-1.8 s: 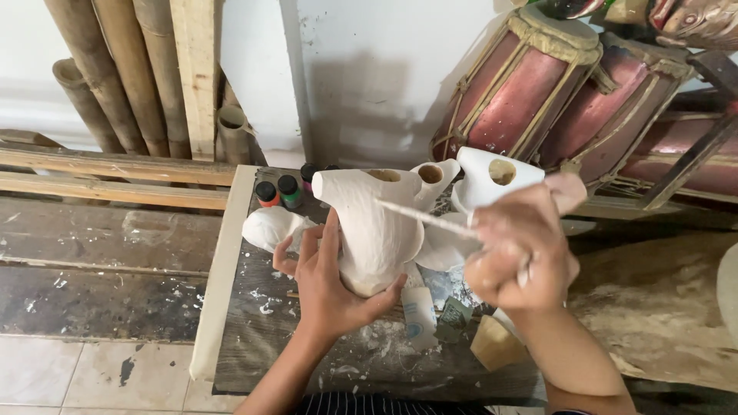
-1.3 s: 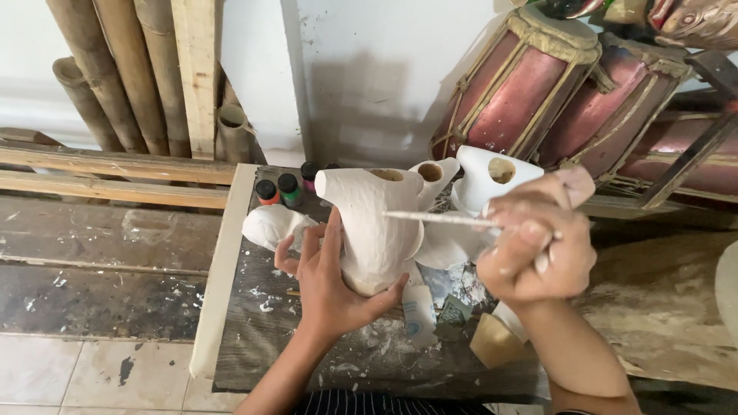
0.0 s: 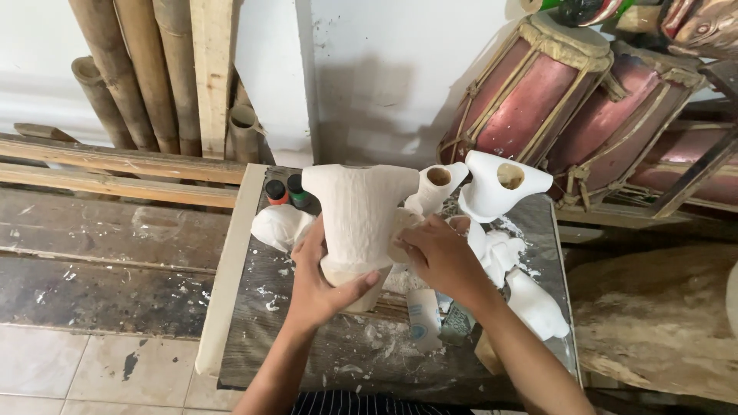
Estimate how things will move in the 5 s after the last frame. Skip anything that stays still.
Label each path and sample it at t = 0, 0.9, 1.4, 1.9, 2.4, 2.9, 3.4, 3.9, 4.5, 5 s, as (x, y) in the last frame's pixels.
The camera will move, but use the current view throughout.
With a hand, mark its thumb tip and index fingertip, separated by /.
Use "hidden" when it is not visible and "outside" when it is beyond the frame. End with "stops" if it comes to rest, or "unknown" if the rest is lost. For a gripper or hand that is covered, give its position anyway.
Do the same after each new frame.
large white carved wooden puppet torso: (357, 228) (386, 225) (380, 224) (387, 229) (385, 222) (387, 222) stops
thin white paintbrush: hidden (487, 216) (431, 259) (486, 192) (452, 268) (449, 262) (489, 195) (431, 293) (451, 231) (456, 251)
left hand: (378, 276)/(343, 204) (410, 284)/(345, 205) (408, 283)/(343, 207) (411, 289)/(351, 211) (408, 280)/(349, 205) (411, 280)/(350, 205) (414, 282)/(355, 210) (406, 281)/(350, 205) (411, 281)/(352, 204) (412, 281)/(355, 204)
right hand: (407, 245)/(401, 245) (558, 189)/(524, 201) (475, 290)/(470, 313) (560, 178)/(528, 181) (513, 281)/(513, 287) (494, 301)/(497, 311) (559, 193)/(534, 186) (472, 328)/(480, 332) (512, 253)/(500, 251) (526, 258)/(506, 247)

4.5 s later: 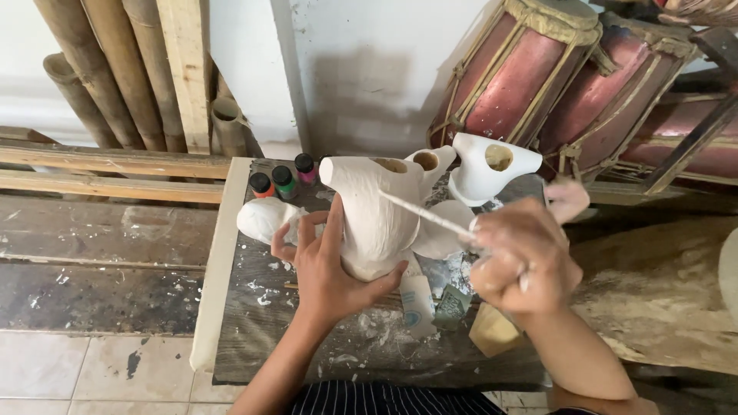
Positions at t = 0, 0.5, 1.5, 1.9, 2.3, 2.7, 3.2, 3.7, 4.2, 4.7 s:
large white carved wooden puppet torso: (376, 213) (378, 215) (368, 215) (370, 219) (375, 226) (381, 229) (348, 227) (337, 223) (358, 212) (375, 221)
thin white paintbrush: (436, 219) (442, 239) (426, 269) (456, 217) (457, 179) (465, 180) (420, 202) (474, 205) (544, 208) (462, 185)
left hand: (401, 271)/(337, 196) (402, 271)/(340, 195) (396, 279)/(331, 198) (396, 282)/(334, 203) (398, 284)/(337, 208) (401, 289)/(346, 213) (360, 282)/(338, 216) (328, 251)/(322, 211) (384, 274)/(328, 198) (402, 278)/(336, 203)
right hand: (498, 239)/(486, 237) (512, 244)/(493, 233) (481, 293)/(472, 287) (520, 199)/(497, 194) (521, 172)/(504, 165) (540, 160)/(512, 165) (437, 181)/(433, 195) (400, 232)/(393, 232) (626, 203)/(596, 207) (526, 155)/(499, 165)

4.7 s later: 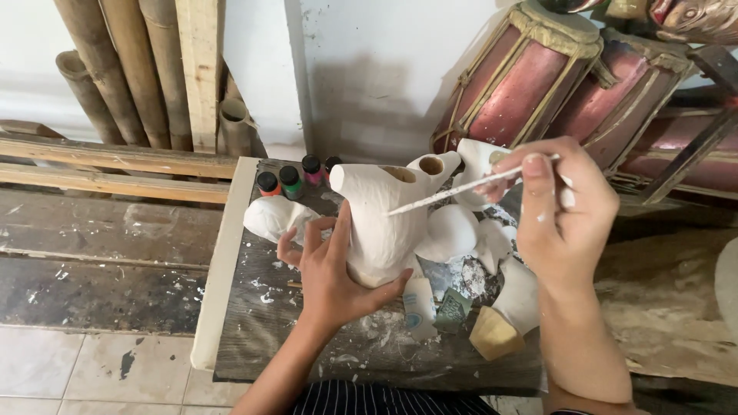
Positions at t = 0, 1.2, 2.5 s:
thin white paintbrush: (470, 186) (439, 221) (451, 222)
right hand: (533, 158)/(507, 167) (494, 247)/(480, 249) (508, 246)/(492, 238)

